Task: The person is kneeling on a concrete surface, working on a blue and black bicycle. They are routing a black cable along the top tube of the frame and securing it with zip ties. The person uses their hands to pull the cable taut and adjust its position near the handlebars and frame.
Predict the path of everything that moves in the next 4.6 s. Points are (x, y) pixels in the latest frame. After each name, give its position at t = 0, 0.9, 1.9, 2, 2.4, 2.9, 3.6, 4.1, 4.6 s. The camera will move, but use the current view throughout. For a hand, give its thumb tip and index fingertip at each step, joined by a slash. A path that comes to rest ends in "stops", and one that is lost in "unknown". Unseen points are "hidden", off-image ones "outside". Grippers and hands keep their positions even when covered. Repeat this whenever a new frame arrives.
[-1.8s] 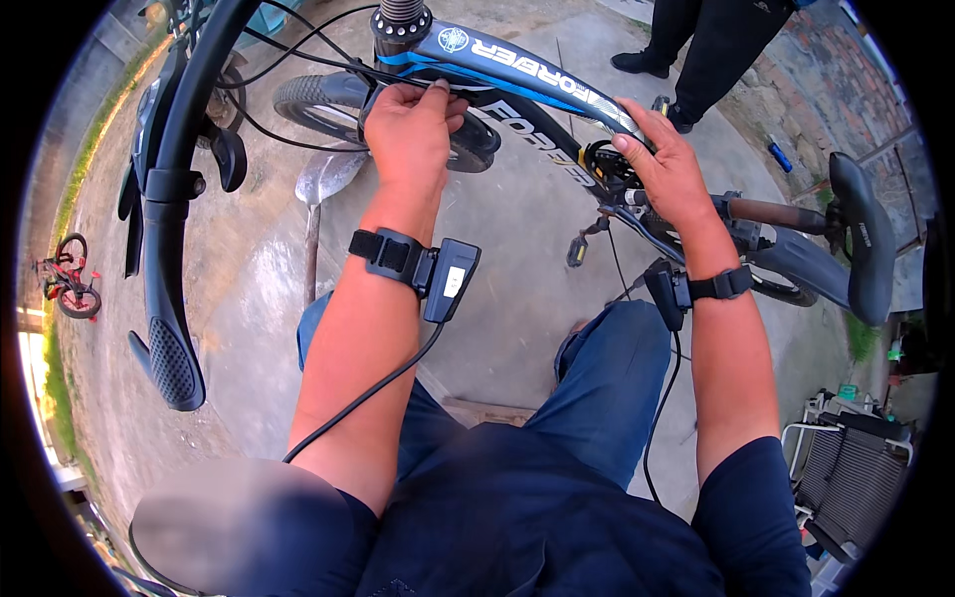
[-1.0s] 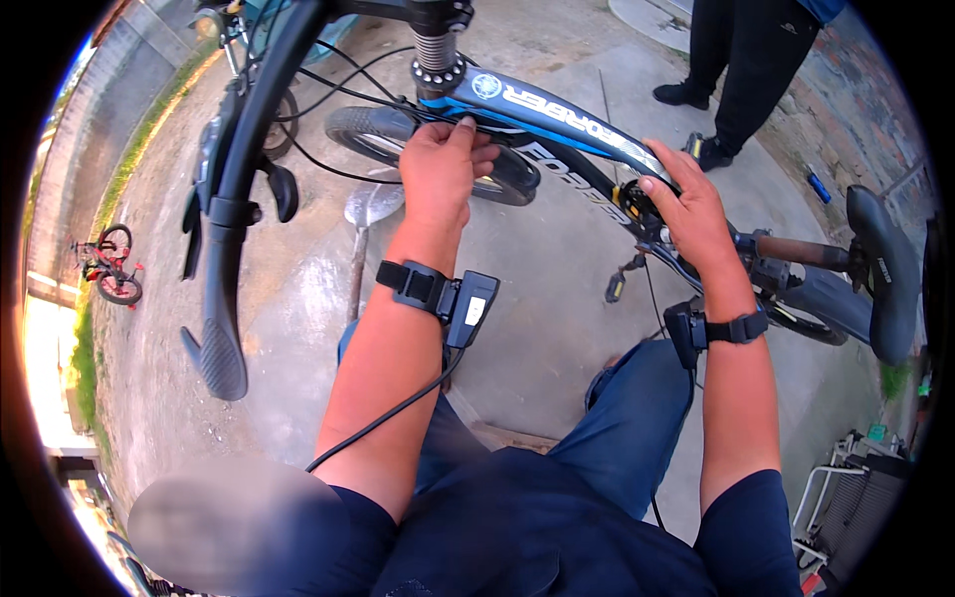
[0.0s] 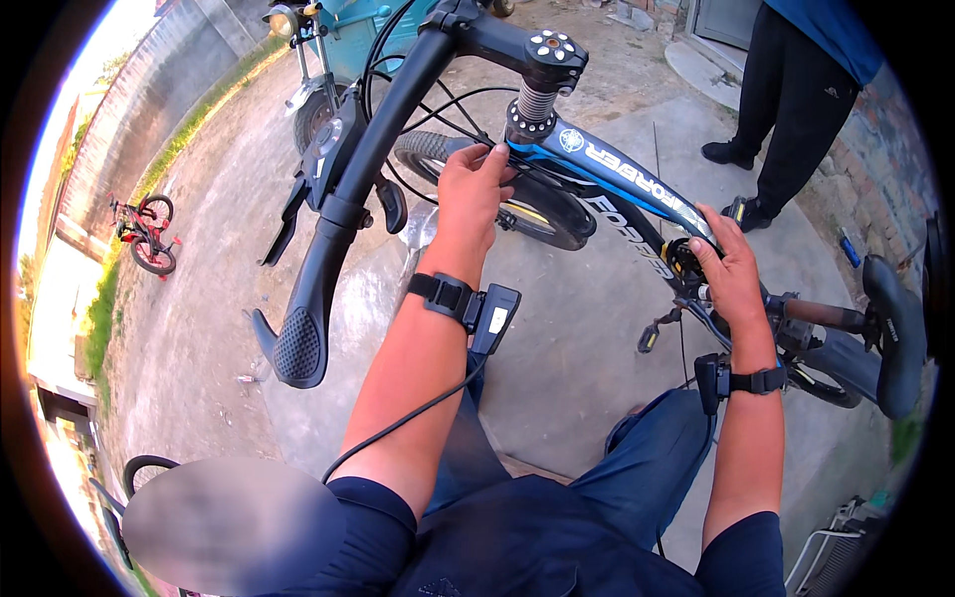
blue and black bicycle: (657, 191) (662, 190) (656, 197) (653, 201) (658, 217) (658, 209) (665, 209) (663, 205) (659, 194)
black cable: (489, 146) (500, 149) (473, 146) (466, 144) (470, 155) (491, 157) (499, 157) (491, 154) (494, 150)
left hand: (501, 145)/(495, 151) (513, 151)/(513, 159) (474, 147)/(477, 143) (470, 135)/(476, 131) (470, 125)/(479, 119) (502, 154)/(494, 129) (506, 149)/(498, 133) (498, 148)/(492, 131) (499, 146)/(496, 129)
right hand: (697, 245)/(698, 211) (701, 246)/(701, 210) (697, 248)/(702, 214) (697, 251)/(703, 218) (700, 257)/(709, 222) (664, 144)/(653, 127) (561, 126)/(562, 133) (571, 121)/(568, 133) (569, 122)/(549, 111)

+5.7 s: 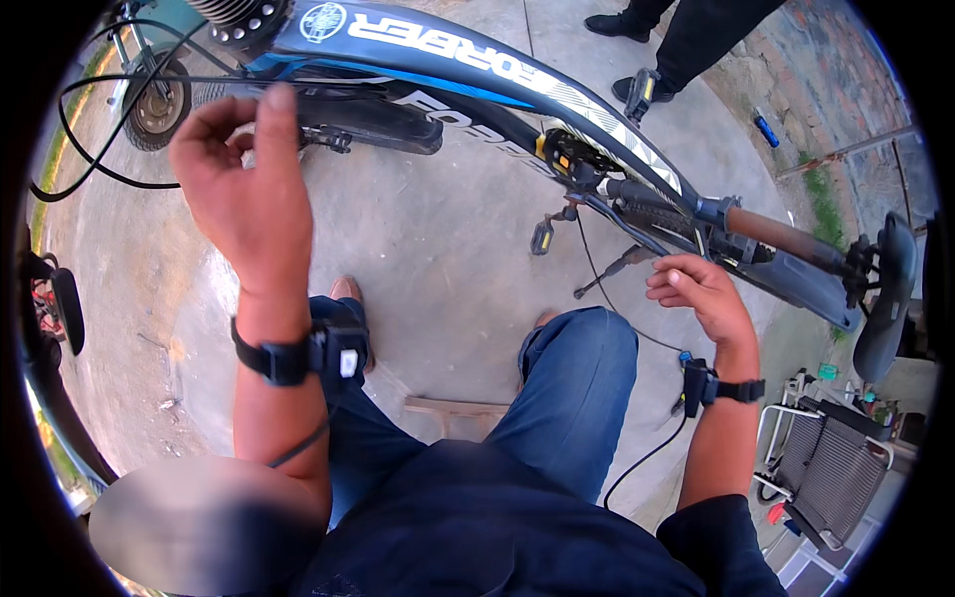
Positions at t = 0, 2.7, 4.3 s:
blue and black bicycle: (537, 82) (579, 79) (581, 84)
left hand: (285, 98)/(238, 101) (568, 79)/(565, 31) (572, 81)/(582, 33)
right hand: (672, 273)/(659, 266) (583, 199)/(578, 197) (572, 193)/(567, 188)

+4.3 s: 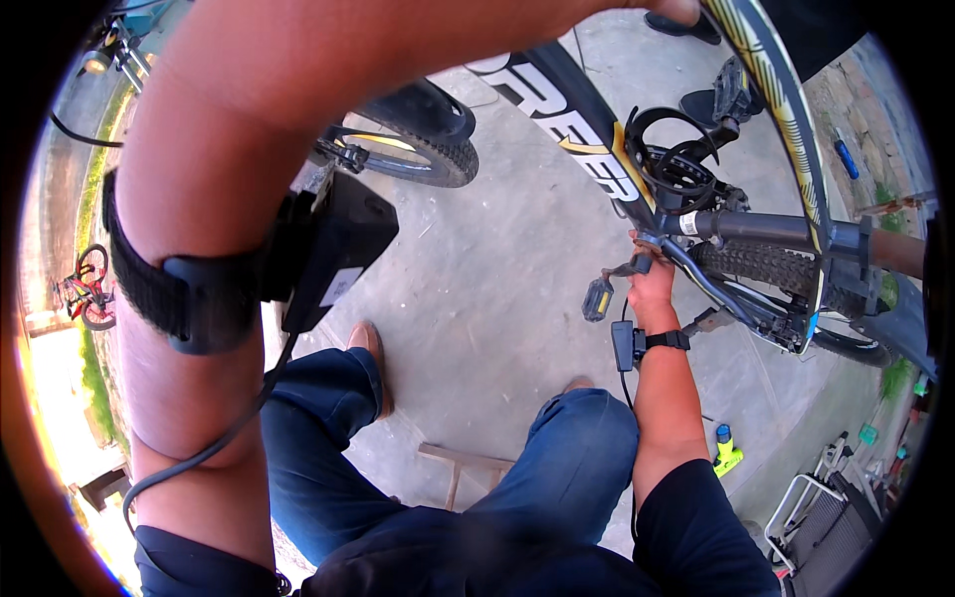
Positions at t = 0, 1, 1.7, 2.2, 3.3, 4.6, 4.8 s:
blue and black bicycle: (657, 22) outside outside outside outside outside outside
black cable: hidden (145, 37) (145, 37) (174, 52) (169, 45) (107, 60) (107, 77)
left hand: outside (617, 16)/outside outside (142, 64)/(173, 61) (129, 50)/(150, 24) unknown
right hand: (639, 239)/(632, 231) (804, 435)/(812, 365) unknown

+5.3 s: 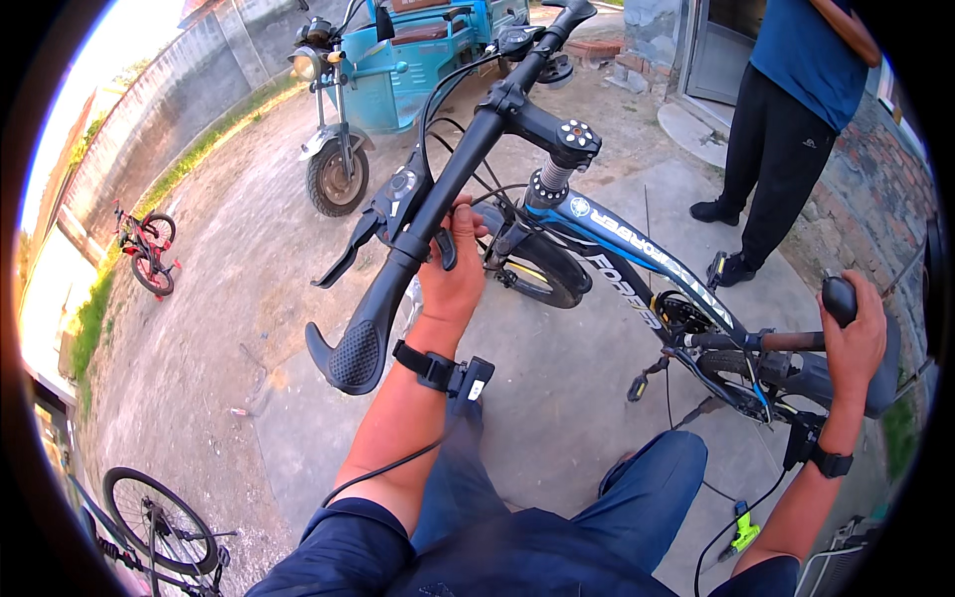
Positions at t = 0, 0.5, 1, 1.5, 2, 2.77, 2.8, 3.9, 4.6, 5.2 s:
blue and black bicycle: (645, 248) (650, 249) (652, 247) (661, 254) (661, 249) (655, 237) (653, 235) (650, 235) (649, 233) (648, 282)
black cable: (475, 206) (473, 221) (514, 206) (514, 206) (514, 206) (560, 233) (559, 233) (560, 236) (553, 227) (547, 271)
left hand: (467, 205)/(472, 199) (448, 241)/(450, 228) (316, 307)/(327, 298) (406, 313)/(421, 309) (521, 287)/(525, 281) (580, 239)/(573, 241) (580, 239)/(572, 241) (580, 242)/(571, 245) (565, 235)/(568, 244) (545, 276)/(551, 285)
right hand: (832, 300)/(849, 276) (831, 299)/(849, 277) (826, 298)/(847, 273) (821, 292)/(844, 270) (821, 288)/(843, 264) (831, 286)/(852, 262) (830, 286)/(851, 262) (835, 289)/(852, 266) (833, 286)/(853, 264) (827, 379)/(843, 345)

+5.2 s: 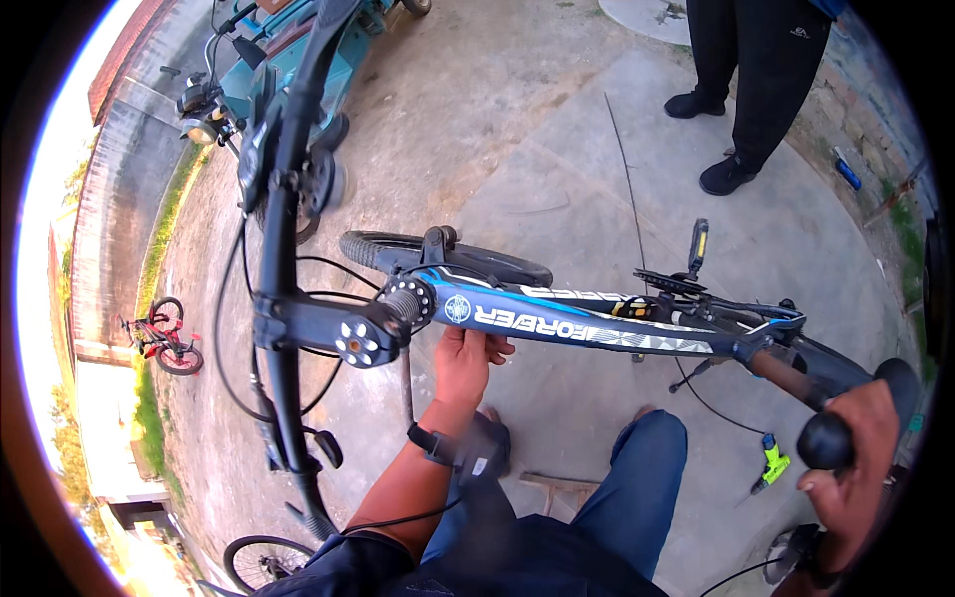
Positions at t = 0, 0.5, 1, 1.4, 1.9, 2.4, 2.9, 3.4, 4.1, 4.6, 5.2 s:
blue and black bicycle: (582, 331) (585, 313) (582, 327) (582, 358) (577, 361) (573, 354) (568, 357) (570, 354) (594, 350) (595, 351) (587, 354)
black cable: (466, 331) (468, 295) (472, 248) (439, 264) (450, 266) (471, 262) (482, 281) (478, 279) (473, 291) stops
left hand: (477, 315)/(491, 317) (404, 514)/(426, 508) (298, 238)/(305, 243) (382, 296)/(397, 294) (402, 282)/(413, 287) (451, 279)/(452, 274) (465, 298)/(455, 295) (458, 301)/(459, 297) (449, 302)/(437, 293) stops
right hand: (797, 486)/(846, 414) (798, 477)/(819, 419) (539, 293)/(553, 284) (503, 319)/(504, 308) (508, 313)/(499, 308) (507, 308)/(499, 299) (504, 314)/(497, 305) (479, 307)/(476, 299) (538, 369)/(573, 340) (535, 364)/(580, 349) (535, 368)/(577, 350)

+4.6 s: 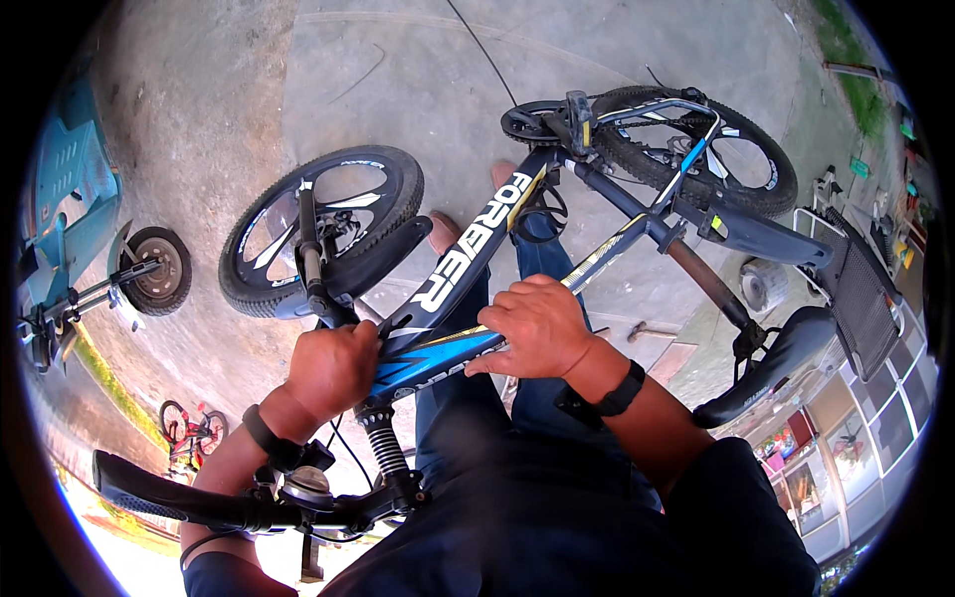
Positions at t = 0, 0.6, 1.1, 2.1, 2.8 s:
blue and black bicycle: (515, 321) (510, 326) (494, 334) (496, 332) (498, 320)
black cable: (386, 328) (389, 326) (387, 332) (361, 339) (333, 366)
left hand: (374, 347)/(361, 348) (376, 347)/(365, 347) (378, 349)/(364, 352) (345, 357)/(342, 344) (275, 449)/(285, 443)
right hand: (477, 365)/(503, 330) (479, 366)/(500, 329) (482, 362)/(505, 326) (485, 360)/(499, 318) (499, 344)/(502, 291)

